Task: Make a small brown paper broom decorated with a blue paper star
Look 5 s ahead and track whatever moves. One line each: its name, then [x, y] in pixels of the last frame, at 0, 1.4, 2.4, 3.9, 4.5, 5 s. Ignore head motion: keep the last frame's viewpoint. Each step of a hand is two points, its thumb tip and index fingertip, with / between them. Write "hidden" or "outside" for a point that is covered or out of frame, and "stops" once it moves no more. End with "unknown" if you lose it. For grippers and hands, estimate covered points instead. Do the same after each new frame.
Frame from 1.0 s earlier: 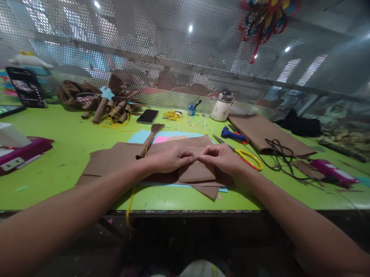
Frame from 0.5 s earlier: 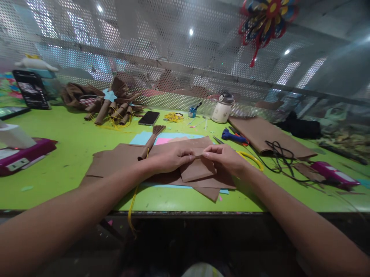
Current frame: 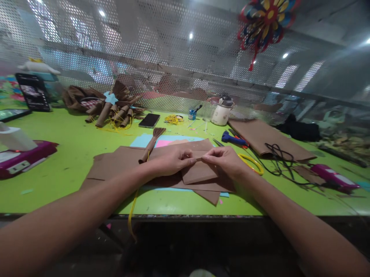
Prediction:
small pleated brown paper piece: [199, 171] [202, 158] [197, 171] [196, 173] [198, 173] [196, 168]
left hand: [197, 160]/[190, 166] [193, 156]/[189, 159] [190, 147]/[190, 152] [189, 165]/[188, 169] [190, 167]/[186, 170] [195, 159]/[187, 167]

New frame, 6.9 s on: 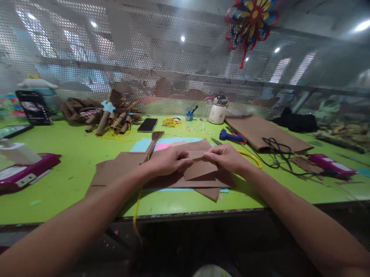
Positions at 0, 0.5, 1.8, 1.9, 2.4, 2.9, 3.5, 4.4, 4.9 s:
small pleated brown paper piece: [200, 167] [208, 164] [195, 165] [195, 165] [195, 165] [195, 165] [194, 164] [195, 163] [196, 162]
left hand: [192, 161]/[186, 168] [195, 162]/[193, 167] [194, 164]/[192, 169] [193, 165]/[189, 170] [192, 167]/[192, 168] [193, 167]/[192, 168] [190, 167]/[189, 168] [182, 166]/[184, 170] [187, 166]/[187, 170]
right hand: [205, 156]/[208, 164] [212, 156]/[203, 148] [200, 168]/[202, 171] [201, 168]/[202, 171] [200, 168]/[198, 170] [199, 168]/[199, 171] [199, 168]/[200, 170] [209, 168]/[206, 171] [209, 165]/[209, 168]

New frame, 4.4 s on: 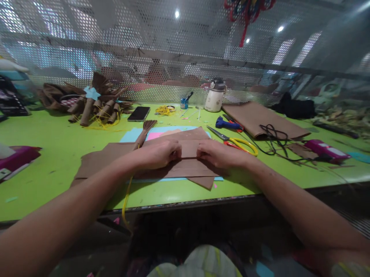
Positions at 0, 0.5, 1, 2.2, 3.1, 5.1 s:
small pleated brown paper piece: [189, 152] [190, 151] [189, 147] [190, 148] [193, 151] [189, 161]
left hand: [175, 156]/[177, 160] [180, 156]/[181, 160] [187, 150]/[181, 159] [184, 154]/[183, 157] [183, 148]/[180, 154] [185, 157]/[186, 160]
right hand: [203, 157]/[201, 160] [204, 154]/[203, 157] [200, 151]/[195, 150] [195, 154]/[198, 161] [209, 134]/[214, 143] [195, 158]/[194, 161]

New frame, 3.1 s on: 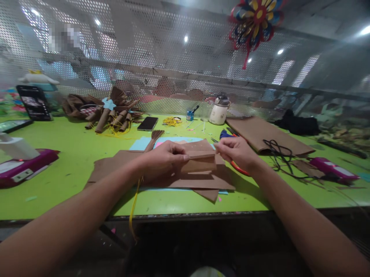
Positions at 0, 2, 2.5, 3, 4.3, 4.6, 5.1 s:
small pleated brown paper piece: [200, 162] [195, 172] [198, 174] [198, 173] [198, 167] [199, 167] [202, 163]
left hand: [191, 159]/[187, 164] [191, 167]/[192, 171] unknown
right hand: [216, 147]/[220, 155] [201, 169]/[199, 172] [210, 169]/[208, 173] [208, 171]/[210, 174] [203, 163]/[207, 169] [205, 161]/[211, 168] [212, 154]/[222, 161]

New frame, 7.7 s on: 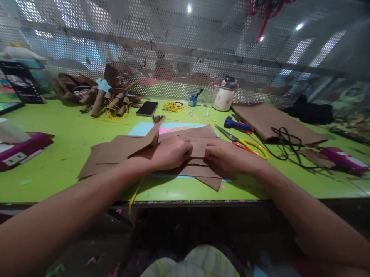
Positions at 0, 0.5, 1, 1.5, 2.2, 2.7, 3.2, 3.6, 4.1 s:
small pleated brown paper piece: [197, 155] [198, 154] [197, 154] [193, 152] [195, 145] [195, 146] [195, 150] [197, 153] [197, 154]
right hand: [208, 159]/[207, 162] [210, 162]/[209, 163] [210, 162]/[211, 163] [204, 156]/[201, 160] [208, 148]/[204, 153] [203, 149]/[203, 152] [199, 154]/[202, 160] [201, 153]/[208, 160] [208, 149]/[214, 154]

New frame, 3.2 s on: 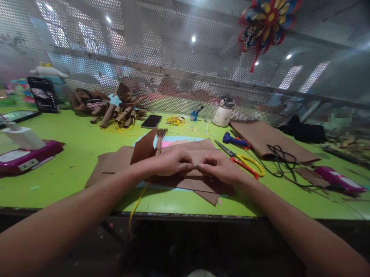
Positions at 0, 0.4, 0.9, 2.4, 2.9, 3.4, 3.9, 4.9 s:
small pleated brown paper piece: [195, 163] [197, 167] [198, 167] [196, 171] [196, 174] stops
left hand: [193, 166]/[188, 175] [194, 164]/[187, 173] [194, 164]/[182, 170] [196, 169]/[195, 170] [193, 170]/[192, 171] [191, 170]/[190, 170] [189, 169]/[190, 171] [187, 171]/[187, 173]
right hand: [199, 167]/[202, 173] [201, 166]/[208, 173] [207, 163]/[213, 168] [199, 170]/[199, 175] [202, 171]/[199, 173] [201, 171]/[201, 174] [208, 172]/[208, 176] [212, 179]/[212, 180]

